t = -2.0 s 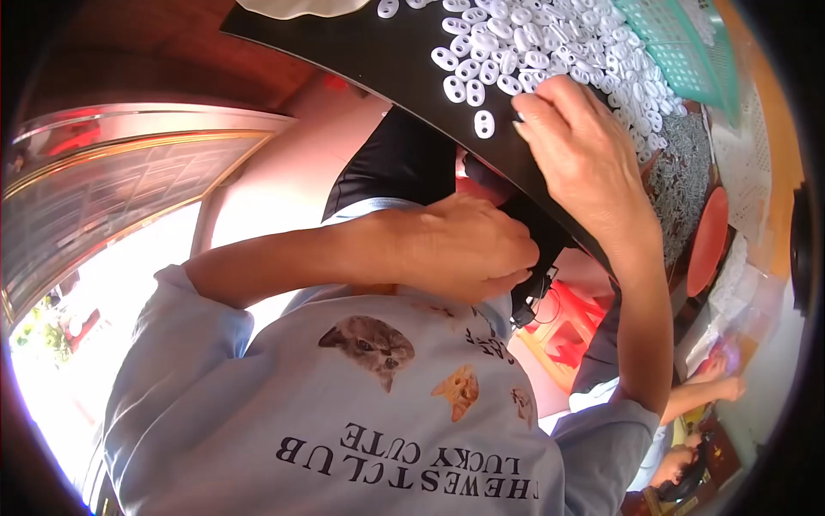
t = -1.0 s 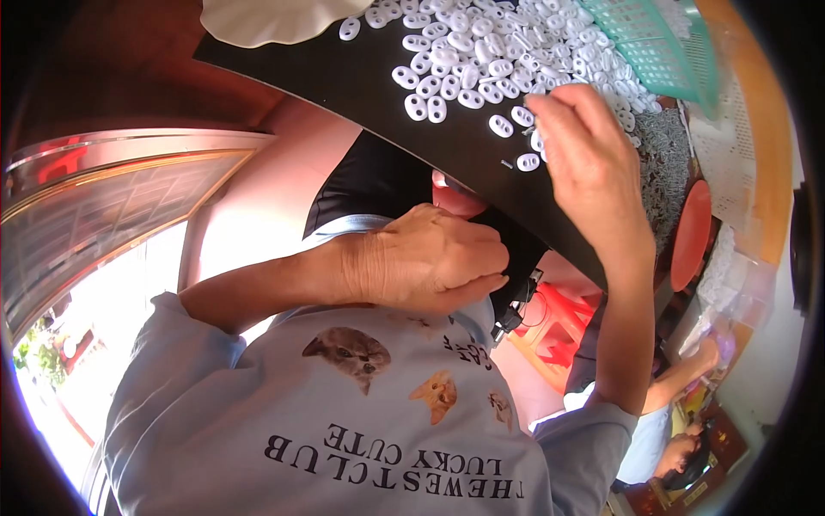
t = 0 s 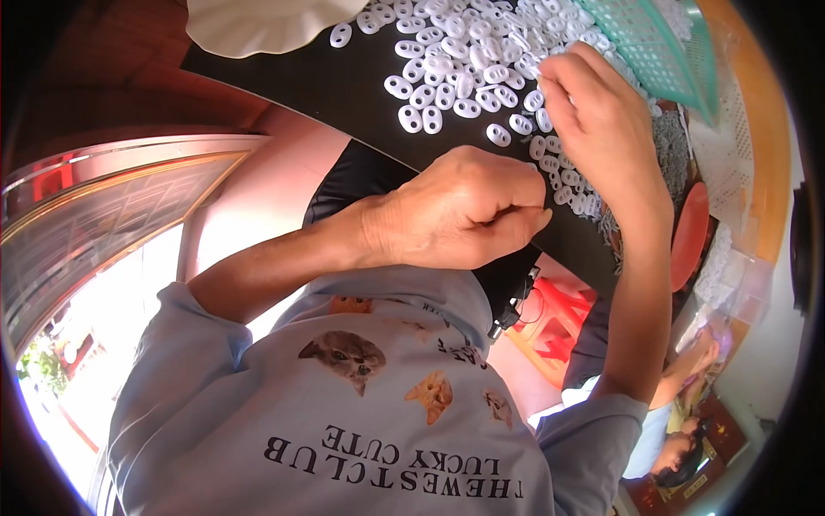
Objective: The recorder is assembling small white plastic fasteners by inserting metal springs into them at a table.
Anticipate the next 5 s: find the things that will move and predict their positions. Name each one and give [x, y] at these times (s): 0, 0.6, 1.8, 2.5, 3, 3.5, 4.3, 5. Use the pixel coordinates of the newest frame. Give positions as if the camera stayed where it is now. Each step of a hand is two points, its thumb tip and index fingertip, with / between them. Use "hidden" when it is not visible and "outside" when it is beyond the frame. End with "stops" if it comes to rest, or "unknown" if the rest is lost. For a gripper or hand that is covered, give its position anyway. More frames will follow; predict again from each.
white plastic fastener insert: [539, 68] [578, 198] [583, 278] [580, 247] [580, 245] [602, 240] [614, 216] [588, 211]
left hand: [531, 221]/[515, 221] [575, 205]/[576, 210] [572, 284]/[571, 282] [576, 246]/[565, 249] [572, 242]/[563, 251] [597, 236]/[600, 250] [607, 206]/[606, 222] [581, 210]/[576, 226]
right hand: [556, 79]/[560, 81] [575, 228]/[592, 214] [587, 279]/[595, 280] [662, 163]/[666, 162] [668, 166]/[671, 164] [657, 215]/[659, 215] [629, 215]/[635, 212] [606, 203]/[602, 198]

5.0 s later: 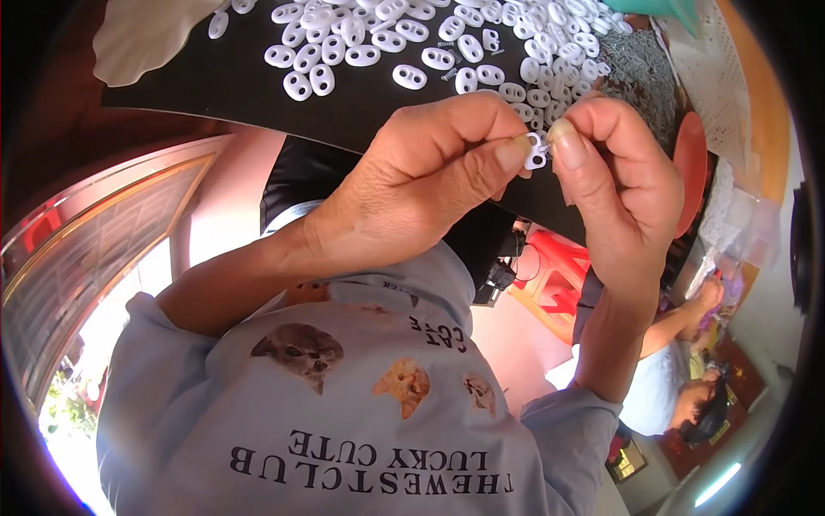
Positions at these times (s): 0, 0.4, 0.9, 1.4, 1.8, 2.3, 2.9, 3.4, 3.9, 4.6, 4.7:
white plastic fastener insert: [535, 151] [522, 145] [513, 151] [514, 157] [516, 165] [512, 156] [512, 159] [509, 157] stops
small metal spring: [548, 146] [535, 140] [530, 147] [526, 154] [532, 167] [529, 154] [530, 157] [527, 153] stops
white oval fastener shell: hidden hidden hidden hidden hidden [508, 47] [516, 50] [543, 45] [525, 43] [511, 63] [504, 73]
left hand: [520, 149]/[523, 173] [508, 144]/[512, 169] [504, 154]/[500, 176] [502, 154]/[507, 180] [504, 163]/[509, 182] [499, 156]/[506, 176] [497, 158]/[499, 179] [492, 155]/[499, 176] [491, 153]/[499, 174] [481, 157]/[499, 173] [478, 155]/[500, 170]
right hand: [561, 136]/[556, 132] [542, 128]/[545, 132] [524, 129]/[536, 144] [530, 145]/[541, 147] [550, 146]/[552, 155] [543, 51]/[548, 44] [523, 58]/[532, 37] [543, 41]/[546, 40] [523, 48]/[525, 28] [519, 57]/[507, 33] [517, 68]/[504, 44]

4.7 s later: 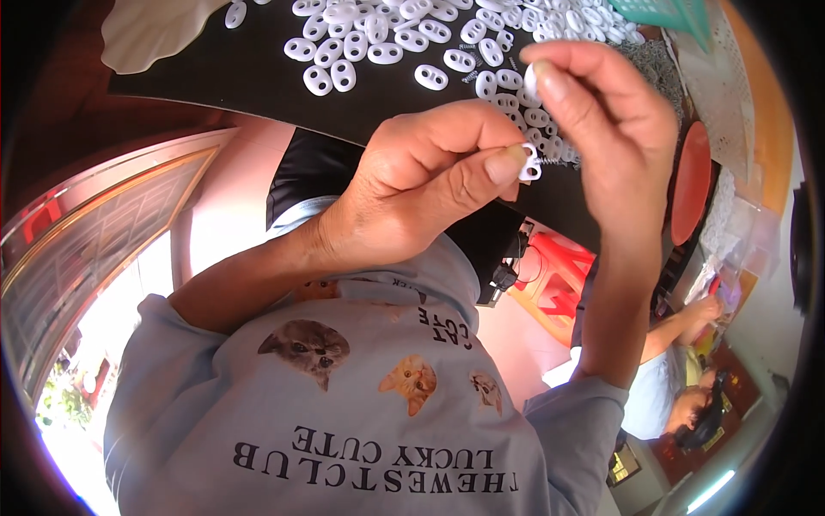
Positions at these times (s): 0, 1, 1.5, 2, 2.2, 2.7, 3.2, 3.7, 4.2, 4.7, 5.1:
white plastic fastener insert: [530, 163] [537, 174] [539, 177] [542, 175] [539, 166] [541, 180] [541, 191] [541, 199] [534, 204] [531, 199] [578, 196]
white oval fastener shell: [531, 81] [565, 169] [565, 174] [553, 170] [550, 161] [555, 172] [551, 182] [544, 197] [536, 201] [539, 193] [585, 194]
left hand: [506, 161]/[525, 176] [517, 167]/[525, 186] [523, 173]/[527, 190] [535, 170]/[525, 198] [530, 161]/[527, 187] [529, 162]/[540, 181] [535, 166]/[531, 186] [527, 180]/[517, 194] [516, 180]/[518, 197] [523, 177]/[506, 194] [530, 189]/[503, 202]
right hand: [545, 78]/[533, 53] [575, 161]/[567, 170] [575, 162]/[568, 174] [560, 160]/[555, 177] [552, 161]/[556, 155] [534, 181]/[553, 142] [510, 186]/[549, 139] [496, 190]/[549, 194] [484, 197]/[538, 199] [510, 200]/[540, 183] [608, 201]/[599, 204]

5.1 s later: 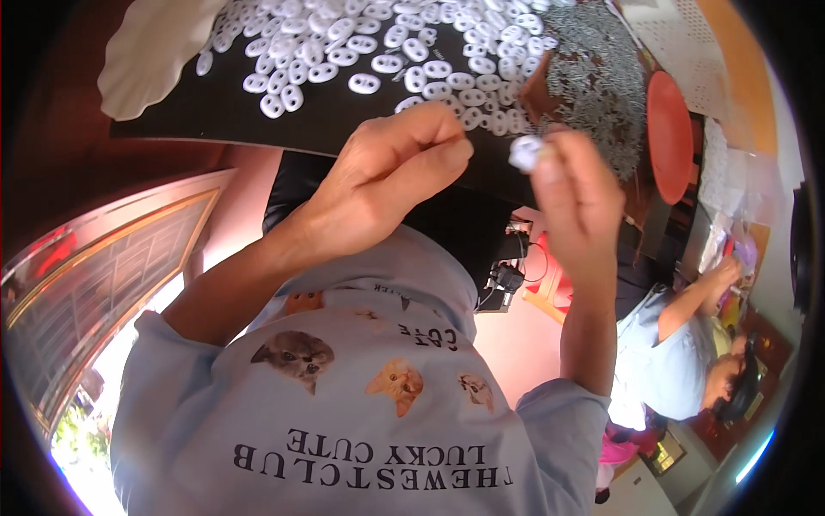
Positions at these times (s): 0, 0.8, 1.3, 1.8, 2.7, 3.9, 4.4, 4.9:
white plastic fastener insert: hidden hidden [482, 54] [455, 32] [470, 101] [485, 192] [490, 176] [493, 182]
left hand: [462, 155]/[441, 174] [470, 189]/[439, 196] [470, 197]/[448, 200] [469, 192]/[447, 195] [464, 138]/[470, 137] [494, 175]/[471, 197] [470, 182]/[482, 181] [476, 183]/[479, 190]
right hand: [551, 151]/[547, 159] [500, 91]/[499, 80] [498, 62]/[492, 48] [479, 33]/[485, 31] [492, 119]/[492, 98] [495, 199]/[498, 206] [577, 161]/[580, 157] [579, 125]/[581, 119]

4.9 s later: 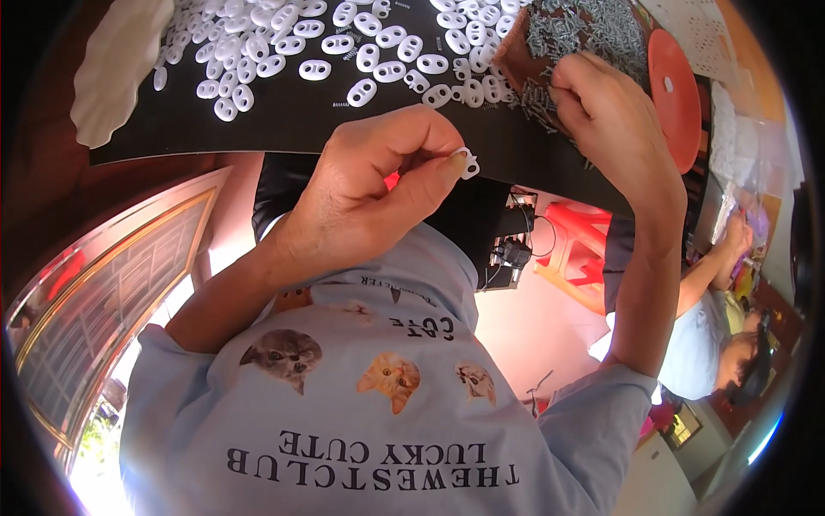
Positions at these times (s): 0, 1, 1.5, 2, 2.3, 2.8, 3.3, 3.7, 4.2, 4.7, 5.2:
white plastic fastener insert: [467, 164] [458, 107] [428, 124] [421, 123] [414, 122] [402, 119] [395, 128] [346, 94] [334, 82] [346, 86] [351, 87]
small metal spring: hidden hidden [447, 112] [441, 111] [434, 112] [408, 100] [381, 88] [358, 79] [347, 66] [359, 72] [362, 74]
left hand: [447, 166]/[451, 175] [424, 101]/[452, 112] [405, 130]/[425, 130] [402, 127]/[419, 135] [397, 124]/[415, 135] [385, 118]/[399, 136] [381, 127]/[397, 139] [324, 100]/[340, 111] [313, 87]/[325, 99] [327, 93]/[336, 105] [329, 93]/[338, 102]
right hand: [572, 89]/[574, 83] [501, 93]/[485, 80] [465, 103]/[464, 97] [453, 100]/[457, 102] [441, 100]/[451, 107] [426, 95]/[437, 98] [413, 101]/[420, 107] [438, 28]/[440, 26] [454, 20]/outside [439, 18]/outside [381, 15]/outside

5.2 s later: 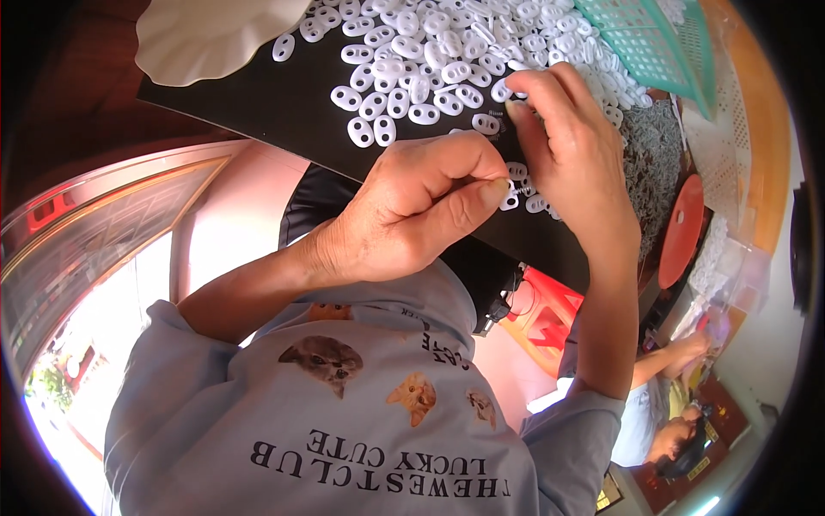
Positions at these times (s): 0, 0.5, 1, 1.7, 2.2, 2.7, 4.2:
white oval fastener shell: [503, 90] [528, 105] [528, 105] [518, 102] [525, 99] [540, 178] [524, 190]
right hand: [524, 114]/[520, 95] [566, 130]/[568, 113] [546, 126]/[546, 103] [531, 115]/[533, 86] [534, 106]/[541, 92] [549, 163]/[539, 171] [496, 199]/[516, 167]

